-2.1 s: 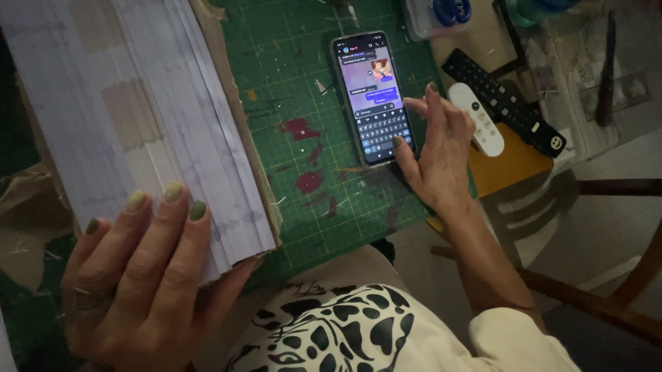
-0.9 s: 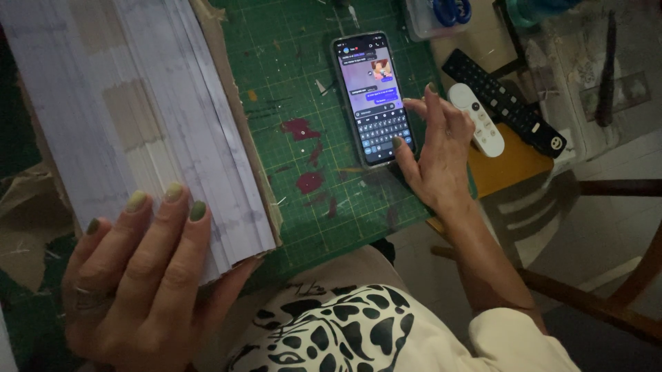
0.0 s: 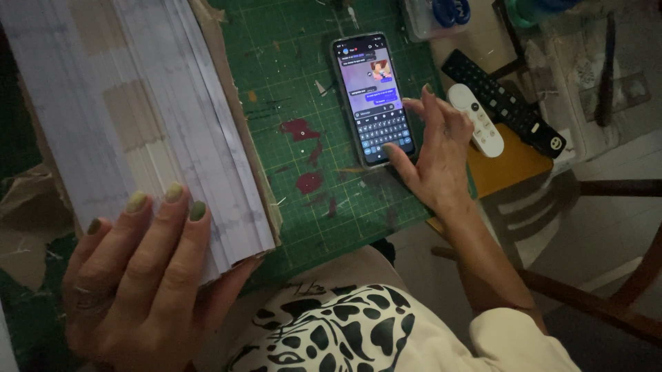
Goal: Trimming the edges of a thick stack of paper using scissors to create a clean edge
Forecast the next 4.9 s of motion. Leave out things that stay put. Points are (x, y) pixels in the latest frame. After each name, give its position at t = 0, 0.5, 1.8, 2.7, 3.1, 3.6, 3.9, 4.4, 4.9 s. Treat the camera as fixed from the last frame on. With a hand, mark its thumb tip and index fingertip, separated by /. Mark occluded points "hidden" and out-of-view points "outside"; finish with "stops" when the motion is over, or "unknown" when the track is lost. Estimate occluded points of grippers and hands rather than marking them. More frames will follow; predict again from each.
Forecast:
right hand: (388, 150)/(425, 91) (387, 148)/(424, 91) (403, 141)/(427, 91) (405, 152)/(428, 94) (413, 153)/(425, 98) (404, 156)/(422, 102) stops

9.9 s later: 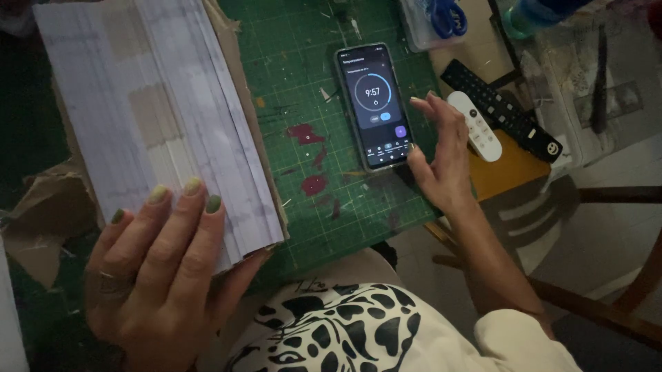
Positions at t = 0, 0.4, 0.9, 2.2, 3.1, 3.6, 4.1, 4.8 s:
stack of white paper in brown wrapping: (162, 128) (161, 132) (160, 128) (163, 149) (167, 157) (171, 156) (178, 153) (187, 145)
smartphone: (375, 106) (373, 107) (387, 106) (495, 44) (512, 63) stops
left hand: (268, 252)/(219, 208) (266, 249)/(215, 210) (256, 249)/(212, 211) (261, 265)/(218, 217) (179, 125)/(187, 70) (180, 120)/(201, 82) (214, 62)/(186, 75) (218, 73)/(196, 78)
right hand: (413, 147)/(428, 99) (364, 141)/(421, 71) (374, 141)/(429, 60) (499, 82)/(524, 30) (275, 161)/(230, 142) (280, 152)/(249, 143) (281, 146)/(250, 138) (287, 142)/(258, 130)

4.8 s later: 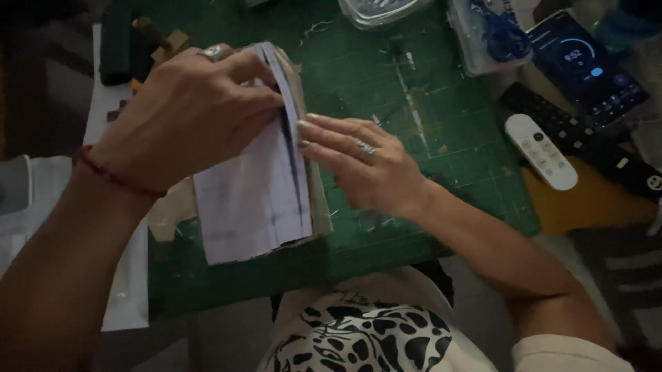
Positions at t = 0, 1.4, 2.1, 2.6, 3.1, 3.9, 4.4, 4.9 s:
stack of white paper in brown wrapping: (254, 157) (242, 171) (249, 165) (262, 158) (261, 159) (251, 166) (245, 165) (253, 160)
left hand: (279, 106)/(265, 111) (244, 132)/(258, 100) (266, 172)/(273, 124) (247, 95)/(268, 56) (245, 128)/(262, 95) (238, 125)/(239, 83) (248, 136)/(209, 42) (221, 59)/(246, 37)
right hand: (329, 157)/(303, 147) (291, 121)/(283, 139) (321, 87)/(272, 82) (291, 103)/(309, 110) (298, 101)/(317, 106) (271, 83)/(303, 92) (274, 81)/(304, 89) (276, 79)/(309, 88)

